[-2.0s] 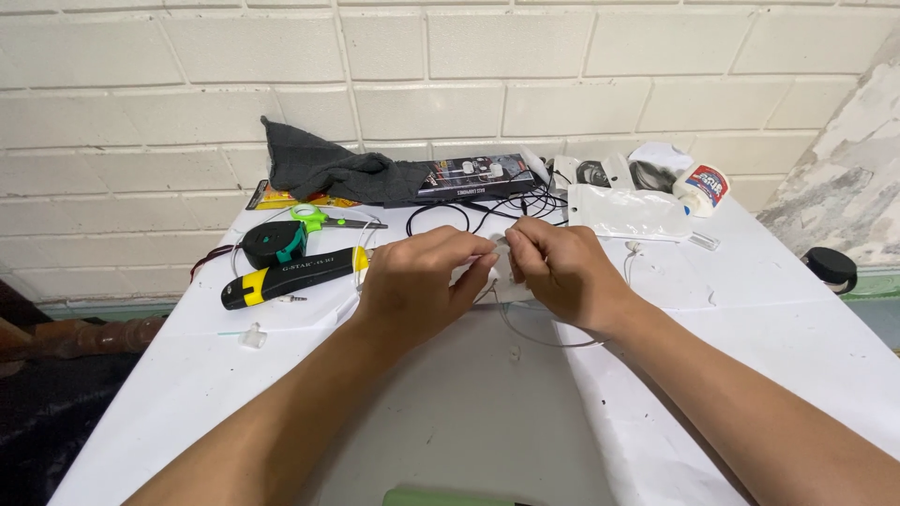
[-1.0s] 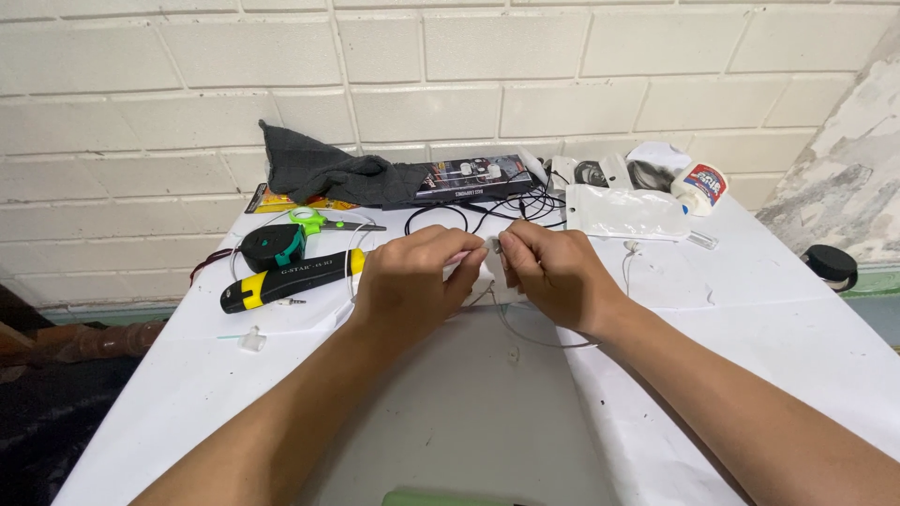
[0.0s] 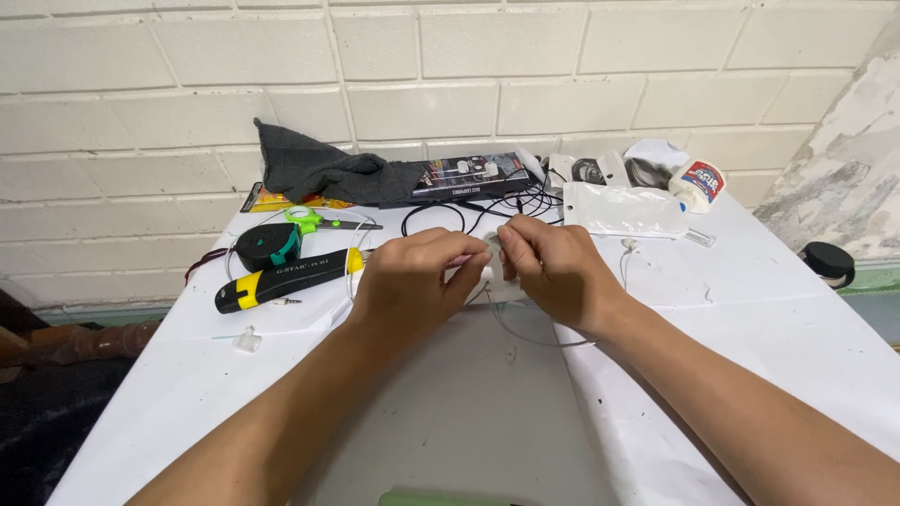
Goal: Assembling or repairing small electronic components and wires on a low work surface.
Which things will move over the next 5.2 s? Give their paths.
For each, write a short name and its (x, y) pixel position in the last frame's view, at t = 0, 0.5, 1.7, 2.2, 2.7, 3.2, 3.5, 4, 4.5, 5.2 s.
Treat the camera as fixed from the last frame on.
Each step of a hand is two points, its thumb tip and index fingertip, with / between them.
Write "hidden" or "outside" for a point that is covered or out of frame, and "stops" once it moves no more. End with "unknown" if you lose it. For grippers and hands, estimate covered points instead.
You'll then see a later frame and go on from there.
pink craft knife: (453, 261) (448, 260) (451, 262) (449, 251) (446, 255) (447, 258) hidden hidden hidden (426, 277)
small gray earbud shell: (494, 242) (493, 242) (496, 241) (503, 225) (502, 227) (497, 234) (494, 240) (493, 244) stops
left hand: (484, 245)/(480, 258) (483, 243)/(478, 255) (486, 245)/(483, 254) (474, 234)/(477, 243) (477, 236)/(479, 243) (478, 241)/(478, 253) (481, 246)/(478, 261) (481, 247)/(477, 265) (482, 251)/(483, 258) (489, 264)/(482, 265)
right hand: (505, 227)/(504, 270) (502, 228)/(504, 271) (509, 226)/(506, 268) (523, 219)/(508, 246) (521, 220)/(503, 237) (512, 226)/(490, 237) (508, 232)/(485, 235) (499, 251)/(478, 234) (499, 252)/(485, 240) (494, 241)/(502, 272)

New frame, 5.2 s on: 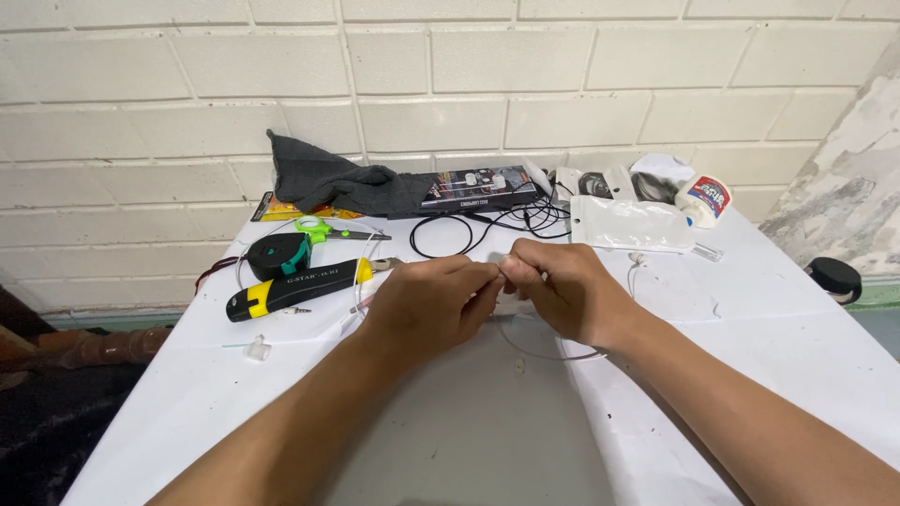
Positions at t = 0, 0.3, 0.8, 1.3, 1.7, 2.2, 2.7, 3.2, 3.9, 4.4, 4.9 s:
pink craft knife: (436, 290) (459, 281) hidden hidden hidden hidden (434, 275) (429, 278) (443, 271) (448, 274) (454, 279)
small gray earbud shell: (502, 264) (523, 250) (494, 255) (493, 262) (498, 256) (496, 255) (499, 254) (504, 256) (519, 251) (514, 253) (497, 260)
left hand: (498, 278)/(491, 278) (490, 263)/(490, 271) (484, 261)/(486, 274) (486, 260)/(487, 272) (496, 262)/(491, 275) (502, 263)/(487, 282) (504, 262)/(494, 267) (494, 256)/(495, 258) (472, 250)/(477, 257) (482, 261)/(476, 263) (486, 262)/(487, 268)
right hand: (503, 255)/(511, 285) (533, 257)/(538, 260) (510, 258)/(497, 250) (506, 261)/(501, 260) (503, 265)/(501, 253) (503, 254)/(508, 260) (505, 238)/(511, 280) (511, 236)/(507, 283) (548, 233)/(545, 233) (523, 260)/(515, 250) (510, 276)/(506, 241)

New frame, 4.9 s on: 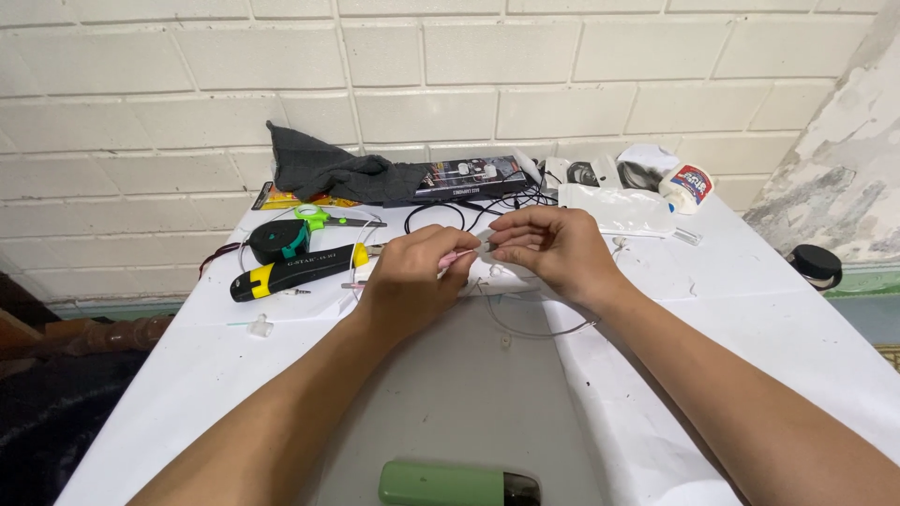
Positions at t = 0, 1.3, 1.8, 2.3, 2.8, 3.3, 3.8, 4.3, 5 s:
right hand: (499, 261)/(495, 227) (499, 256)/(502, 226) (508, 245)/(511, 212) (504, 252)/(507, 217) (498, 255)/(500, 220) stops

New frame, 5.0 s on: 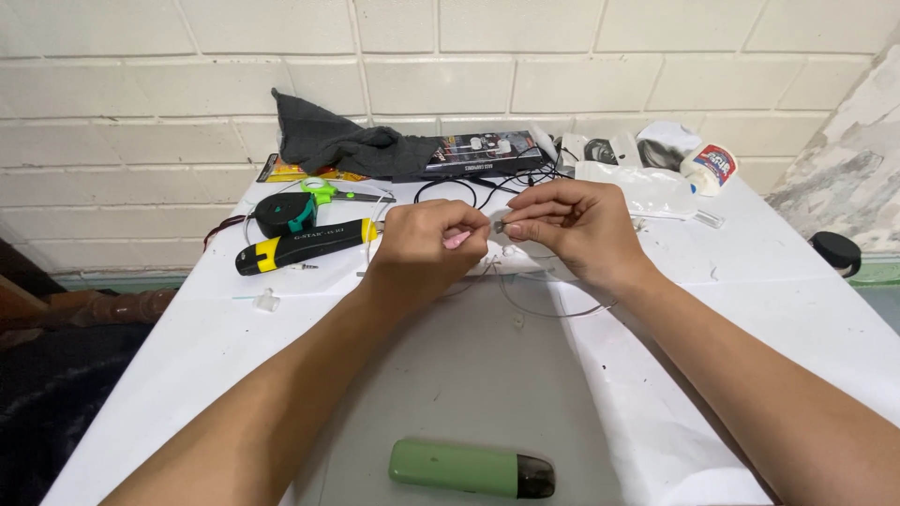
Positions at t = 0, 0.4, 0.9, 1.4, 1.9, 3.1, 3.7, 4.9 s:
small gray earbud shell: (499, 225) (500, 226) (504, 225) (514, 212) (507, 223) (508, 221) (501, 226) (497, 230)
right hand: (511, 230)/(513, 199) (512, 231)/(515, 200) (514, 230)/(516, 198) (527, 218)/(531, 186) (519, 229)/(521, 196) (518, 231)/(520, 196) (512, 235)/(514, 198) (507, 241)/(509, 199)

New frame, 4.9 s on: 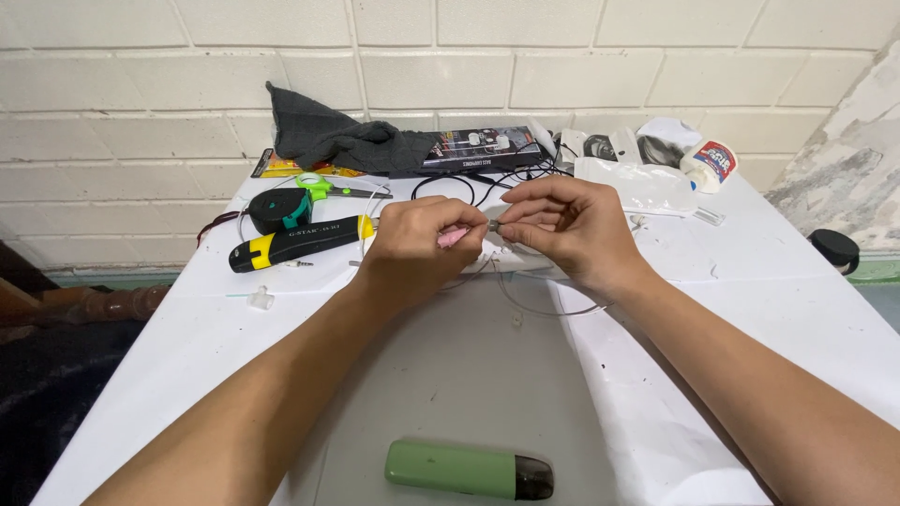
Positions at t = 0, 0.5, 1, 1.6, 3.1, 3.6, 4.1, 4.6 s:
small gray earbud shell: (494, 225) (494, 224) (498, 222) (496, 224) (510, 198) (504, 203) (496, 211) (504, 207)
right hand: (503, 237)/(505, 194) (503, 239)/(505, 189) (506, 232)/(506, 198) (505, 230)/(507, 200) (508, 196)/(520, 189) (509, 202)/(506, 190) (506, 211)/(507, 199) (513, 204)/(514, 195)

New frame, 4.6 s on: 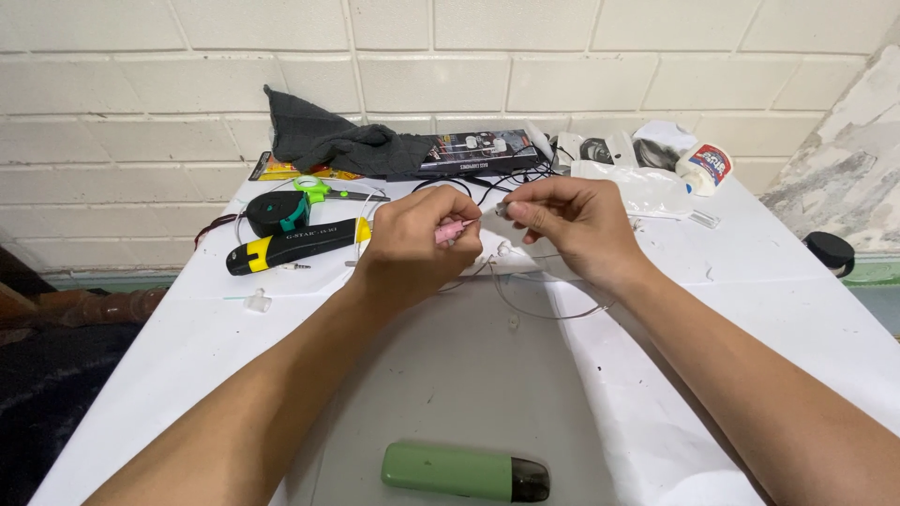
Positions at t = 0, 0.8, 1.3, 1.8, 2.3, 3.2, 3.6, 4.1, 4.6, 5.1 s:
small gray earbud shell: (502, 209) (501, 215) (499, 220) (501, 217) (499, 218) (497, 219) (492, 225) (512, 207) (505, 216) (497, 220)
right hand: (511, 207)/(512, 197) (508, 208)/(507, 216) (504, 209)/(502, 225) (504, 209)/(503, 225) (505, 209)/(504, 224) (501, 235)/(501, 211) (500, 234)/(497, 220) (520, 212)/(517, 206) (514, 214)/(510, 218) (514, 212)/(501, 213)

